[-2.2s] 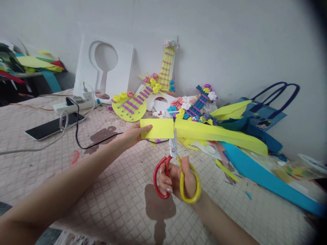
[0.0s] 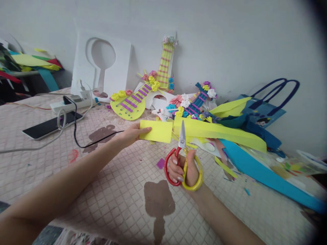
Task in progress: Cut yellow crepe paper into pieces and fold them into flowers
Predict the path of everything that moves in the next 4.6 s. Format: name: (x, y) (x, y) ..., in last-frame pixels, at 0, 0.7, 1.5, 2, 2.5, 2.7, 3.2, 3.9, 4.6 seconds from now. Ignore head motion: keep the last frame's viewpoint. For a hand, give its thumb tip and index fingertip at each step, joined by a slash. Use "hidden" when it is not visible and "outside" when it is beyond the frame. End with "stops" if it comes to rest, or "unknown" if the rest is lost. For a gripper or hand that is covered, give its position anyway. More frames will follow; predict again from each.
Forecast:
red and yellow scissors: (182, 146) (185, 146) (188, 145) (189, 144) (183, 146) (179, 148) (189, 144) (172, 154) (180, 148)
small yellow crepe paper rectangle: (156, 131) (163, 152) (166, 149) (159, 133) (161, 185) (162, 178) (160, 160) (146, 132) (147, 134)
small yellow crepe paper rectangle: hidden hidden hidden (167, 155) (158, 150) stops
left hand: (153, 130)/(155, 128) (161, 145)/(162, 146) (158, 141)/(157, 143) (150, 128)/(150, 131) (161, 160)/(159, 165) (165, 155)/(163, 159) (166, 156)/(164, 157) (146, 127)/(146, 128) (148, 129)/(147, 130)
right hand: (194, 149)/(177, 164) (175, 152)/(177, 152) (177, 150)/(181, 151) (179, 148)/(181, 150) (176, 152)/(173, 154) (169, 158)/(172, 156) (176, 151)/(180, 152) (183, 155)/(162, 172) (180, 153)/(168, 160)

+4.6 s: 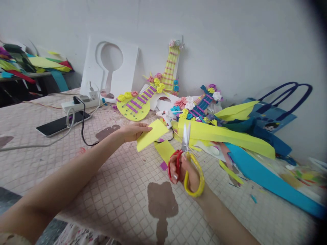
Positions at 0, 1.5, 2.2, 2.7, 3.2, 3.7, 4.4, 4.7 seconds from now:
red and yellow scissors: (184, 150) (174, 160) (172, 160) stops
small yellow crepe paper rectangle: (152, 135) (147, 135) (148, 136) (148, 136) (148, 138) (147, 140) (146, 139) (147, 142)
left hand: (153, 131)/(152, 131) (149, 132)/(150, 128) (149, 132)/(150, 129) (149, 133)/(150, 129) (149, 137)/(151, 133) (147, 139)/(150, 135) (146, 138)/(149, 134) (147, 142)/(151, 137)
right hand: (184, 155)/(172, 162) (181, 160)/(161, 180) (180, 160)/(160, 181) (181, 160)/(160, 181) (180, 161)/(160, 185) (178, 162)/(164, 186) (177, 162)/(167, 186) (178, 162)/(164, 187)

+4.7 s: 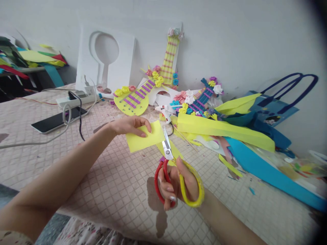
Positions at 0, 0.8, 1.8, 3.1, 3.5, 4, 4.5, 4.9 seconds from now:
red and yellow scissors: (169, 156) (169, 155) (169, 154) (197, 139) (193, 140) stops
small yellow crepe paper rectangle: (145, 137) (145, 138) (148, 142) (141, 129) stops
small yellow crepe paper rectangle: (175, 152) (175, 152) (175, 152) (175, 152) (169, 152) (168, 153) (167, 151) (162, 139)
left hand: (146, 137)/(149, 133) (146, 139)/(150, 134) (148, 145)/(152, 140) (162, 143)/(159, 139) (161, 145)/(160, 138) (159, 145)/(158, 141) (159, 142)/(156, 141) (155, 130)/(153, 132)
right hand: (177, 156)/(163, 181) (177, 157)/(164, 178) (177, 155)/(164, 175) (188, 140)/(189, 148) (184, 144)/(187, 150) (182, 145)/(185, 150) (181, 146)/(185, 150) (184, 146)/(189, 149)

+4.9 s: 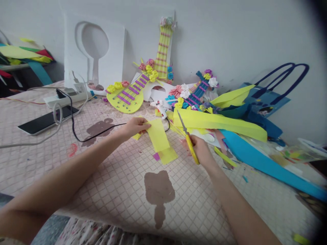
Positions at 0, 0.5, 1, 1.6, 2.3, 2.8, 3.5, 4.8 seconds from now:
red and yellow scissors: (186, 135) (196, 134) (192, 135) (190, 136) (181, 139) (181, 141) stops
small yellow crepe paper rectangle: (158, 135) (138, 128) (138, 128) hidden hidden hidden hidden hidden
small yellow crepe paper rectangle: (168, 156) (168, 156) (165, 149) (137, 126) stops
large yellow crepe paper sheet: (231, 124) (231, 124) (231, 124) (231, 124) (231, 124) (231, 124) (228, 123) (156, 191)
left hand: (150, 126)/(148, 128) (136, 116)/(136, 111) (158, 142)/(154, 138) (138, 119)/(134, 116) (139, 116)/(140, 109) (145, 121)/(137, 123) (145, 125)/(137, 126) (108, 151)/(114, 147)
right hand: (180, 141)/(185, 144) (195, 139)/(199, 140) (191, 140)/(196, 139) (190, 141)/(194, 140) (185, 146)/(187, 142) (188, 144)/(190, 142) (210, 119)/(206, 115) (201, 189)/(193, 179)

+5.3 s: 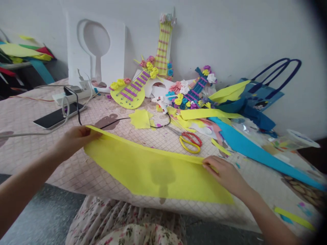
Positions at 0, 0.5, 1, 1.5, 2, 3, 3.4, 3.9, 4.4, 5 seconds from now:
red and yellow scissors: (181, 135) (181, 135) (181, 135) (181, 135) (181, 135) (183, 132) (221, 112) (211, 148) (220, 165) (218, 168)
large yellow crepe paper sheet: (158, 169) (152, 160) (151, 161) (152, 154) (155, 150) (153, 154) (146, 140) (141, 135) (140, 135) (143, 135)
left hand: (106, 135)/(103, 135) (92, 131)/(90, 123) (98, 177)/(107, 172) (105, 149)/(107, 148) (109, 151)/(109, 138) (137, 134)/(137, 136) (132, 122)/(132, 125) (163, 139)/(165, 135) (180, 149)/(177, 144) (180, 146)/(177, 144)
right hand: (205, 164)/(202, 165) (200, 153)/(198, 148) (204, 189)/(199, 181) (206, 184)/(201, 178) (203, 161)/(202, 157) (188, 139)/(192, 137) (209, 120)/(219, 116) (208, 158)/(211, 147) (222, 176)/(221, 164) (221, 178)/(221, 168)

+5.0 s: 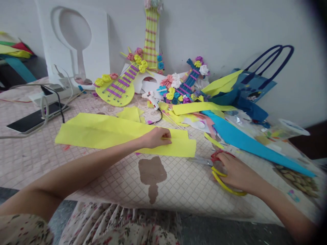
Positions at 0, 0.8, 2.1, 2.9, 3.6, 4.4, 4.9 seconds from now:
red and yellow scissors: (210, 163) (207, 163) (208, 163) (211, 165) (205, 163) (202, 163) (203, 165)
left hand: (171, 142)/(168, 141) (183, 164)/(196, 160) (178, 156)/(190, 154) (177, 156)/(191, 154) unknown
right hand: (214, 172)/(214, 163) (212, 173)/(211, 162) (213, 172)/(212, 162) (216, 173)/(217, 165) (209, 174)/(212, 164) stops

